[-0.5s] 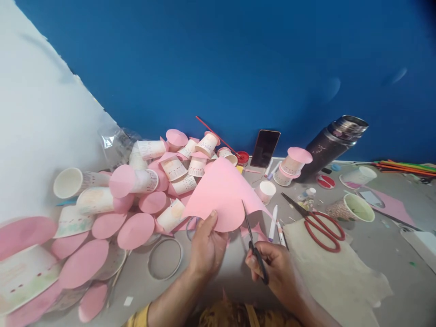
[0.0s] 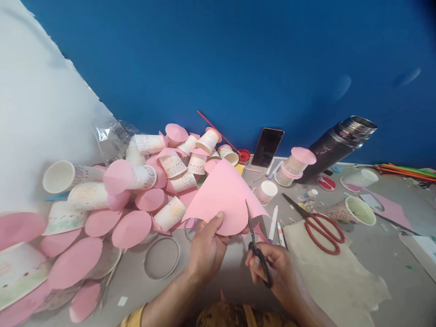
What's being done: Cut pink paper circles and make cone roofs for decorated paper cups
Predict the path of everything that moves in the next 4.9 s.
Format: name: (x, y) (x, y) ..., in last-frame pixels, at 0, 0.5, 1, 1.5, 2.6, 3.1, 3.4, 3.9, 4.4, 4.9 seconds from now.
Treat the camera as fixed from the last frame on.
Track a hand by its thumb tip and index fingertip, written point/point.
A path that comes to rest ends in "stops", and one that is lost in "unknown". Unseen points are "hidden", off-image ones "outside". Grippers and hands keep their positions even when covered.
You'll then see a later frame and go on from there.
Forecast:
black-handled scissors: (254, 244) (256, 247) (258, 247) (260, 249) (264, 256) (262, 253) (260, 255) (259, 253) (265, 271) (275, 269)
pink paper sheet: (224, 193) (226, 193) (228, 194) (233, 193) (234, 199) (237, 202) (237, 201) (236, 203) (236, 202) (242, 200)
left hand: (228, 210)/(230, 204) (230, 210)/(231, 200) (230, 211)/(234, 205) (230, 212)/(233, 213) (234, 219)/(244, 224) (236, 217)/(236, 215) (235, 213)/(233, 208) (235, 215)/(232, 211) (227, 208)/(225, 200) (226, 208)/(227, 206)
right hand: (245, 256)/(248, 272) (247, 260)/(254, 276) (250, 261)/(256, 277) (254, 263)/(260, 276) (256, 274)/(262, 282) (259, 272)/(260, 284) (257, 274)/(259, 287) (254, 271)/(257, 284) (269, 299)/(266, 310) (283, 293)/(284, 308)

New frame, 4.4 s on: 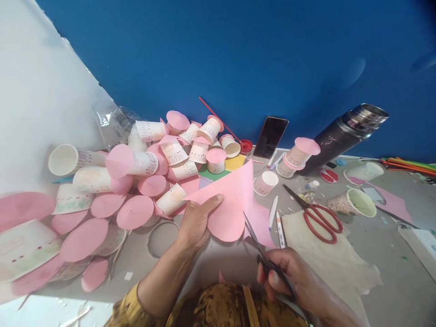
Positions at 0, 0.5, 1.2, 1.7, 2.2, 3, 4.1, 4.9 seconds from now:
black-handled scissors: (262, 254) (271, 252) (266, 245) (264, 245) (264, 246) (266, 249) (267, 252) (267, 258)
pink paper sheet: (236, 189) (241, 188) (247, 188) (247, 189) (247, 188) (247, 192) (249, 203) (249, 211)
pink paper circle: (227, 221) (228, 220) (233, 225) (233, 226) (233, 226) (230, 229) (228, 237) (228, 245)
left hand: (227, 194)/(224, 188) (226, 194)/(227, 194) (233, 199)/(232, 198) (233, 200)/(233, 197) (233, 200)/(232, 198) (234, 202)/(232, 206) (235, 209)/(232, 211) (240, 217)/(238, 211)
right hand: (264, 278)/(260, 288) (277, 273)/(277, 288) (276, 265)/(266, 278) (274, 265)/(266, 279) (268, 264)/(265, 275) (263, 270)/(274, 280) (268, 274)/(280, 286) (270, 283)/(279, 292)

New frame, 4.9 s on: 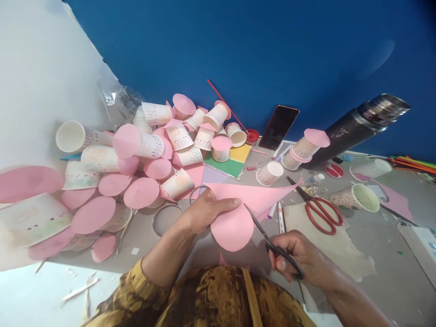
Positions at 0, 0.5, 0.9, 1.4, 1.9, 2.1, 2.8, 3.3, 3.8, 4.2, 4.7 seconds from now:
pink paper circle: (232, 227) (237, 220) (233, 222) (235, 226) (232, 228) (233, 228) (233, 228) (231, 230) (230, 232) (229, 234) (230, 210)
left hand: (245, 201)/(243, 196) (247, 205)/(248, 199) (245, 204)/(242, 202) (249, 210)/(243, 214) (248, 213)/(244, 216) (249, 215)/(244, 218) (247, 215)/(242, 220) (246, 217)/(242, 221) (247, 221)/(243, 221) (243, 222)/(232, 222) (242, 203)/(237, 200)
right hand: (270, 263)/(277, 273) (276, 256)/(278, 268) (274, 259)/(279, 269) (274, 262)/(276, 271) (273, 264)/(276, 273) (272, 263)/(277, 271) (271, 262)/(275, 271) (269, 263)/(276, 274) (270, 265)/(278, 273) (269, 264)/(281, 275) (271, 255)/(278, 263)

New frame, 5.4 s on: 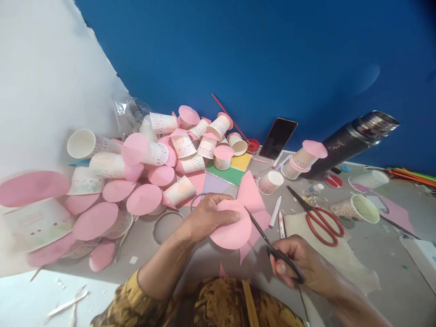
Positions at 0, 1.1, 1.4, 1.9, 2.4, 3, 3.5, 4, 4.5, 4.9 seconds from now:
black-handled scissors: (270, 245) (268, 248) (269, 251) (268, 253) (269, 233) (260, 215) (255, 221) stops
pink paper sheet: (251, 199) (250, 203) (250, 205) (247, 207) (234, 181) stops
pink paper circle: (231, 225) (229, 235) (227, 238) (225, 246) (231, 246) (237, 210) (230, 210) (230, 212) stops
left hand: (245, 216)/(237, 218) (246, 229)/(243, 229) (245, 235)/(243, 235) (242, 243)/(244, 237) (249, 243)/(236, 242) (243, 200)/(241, 201) (235, 200)/(231, 201) (235, 203)/(232, 204) (235, 204)/(229, 207) (235, 205)/(229, 207)
right hand: (273, 267)/(278, 277) (271, 272)/(278, 280) (272, 273)/(279, 283) (270, 275)/(285, 286) (262, 263)/(259, 251) (256, 224)/(253, 238) (260, 235)/(257, 249) (265, 236)/(256, 251) (262, 236)/(259, 251) (260, 238)/(260, 252)

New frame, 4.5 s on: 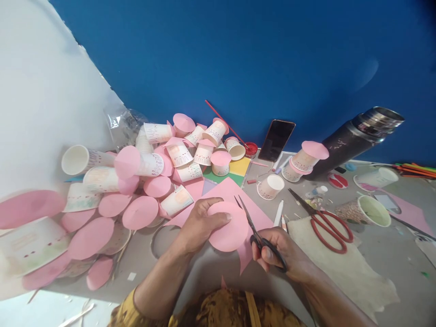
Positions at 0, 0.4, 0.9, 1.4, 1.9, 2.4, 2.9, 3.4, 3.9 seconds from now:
black-handled scissors: (255, 234) (255, 235) (256, 235) (258, 235) (256, 236) (259, 234) (259, 236) (274, 218) (278, 216)
pink paper circle: (228, 226) (227, 227) (226, 227) (228, 223) (227, 223) (226, 219) (232, 227) (244, 246) (249, 222)
left hand: (233, 215)/(227, 218) (232, 216)/(227, 217) (231, 215)/(224, 216) (233, 212)/(227, 215) (232, 212)/(226, 216) (229, 207)/(224, 208) (237, 216)/(230, 216) (246, 243)/(250, 214) (251, 216)/(244, 222)
right hand: (262, 251)/(260, 264) (259, 253)/(262, 265) (259, 252)/(261, 265) (265, 253)/(260, 263) (258, 253)/(263, 264) (265, 250)/(255, 259) (271, 254)/(260, 267) (258, 242)/(254, 228) (258, 231)/(261, 224)

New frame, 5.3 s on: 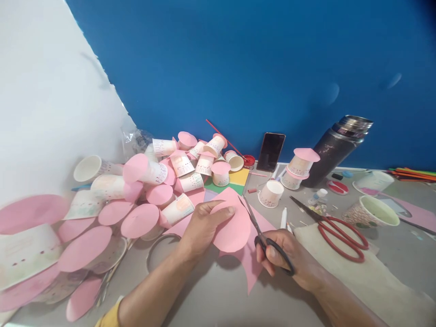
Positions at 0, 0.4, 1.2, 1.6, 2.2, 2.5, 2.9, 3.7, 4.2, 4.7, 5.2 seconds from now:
black-handled scissors: (260, 235) (259, 236) (257, 237) (257, 236) (256, 239) (256, 239) (256, 240) (257, 242) (257, 243) (262, 228) (283, 215)
pink paper circle: (232, 226) (229, 226) (228, 227) (228, 225) (224, 228) (224, 230) (222, 230) (221, 232) (222, 234) (228, 226) (255, 225)
left hand: (237, 208)/(233, 221) (237, 208)/(230, 222) (235, 209)/(226, 223) (234, 209)/(223, 223) (233, 209)/(225, 223) (233, 210)/(226, 225) (232, 212)/(230, 223) (234, 214)/(227, 227) (234, 216)/(230, 229) (232, 204)/(224, 221) (253, 217)/(254, 221)
right hand: (266, 252)/(265, 269) (259, 251)/(267, 268) (258, 253)/(266, 267) (254, 251)/(268, 268) (253, 255)/(270, 268) (253, 255)/(268, 269) (251, 255)/(270, 270) (257, 259)/(270, 271) (253, 260)/(274, 273) (256, 240)/(264, 258) (262, 231)/(269, 229)

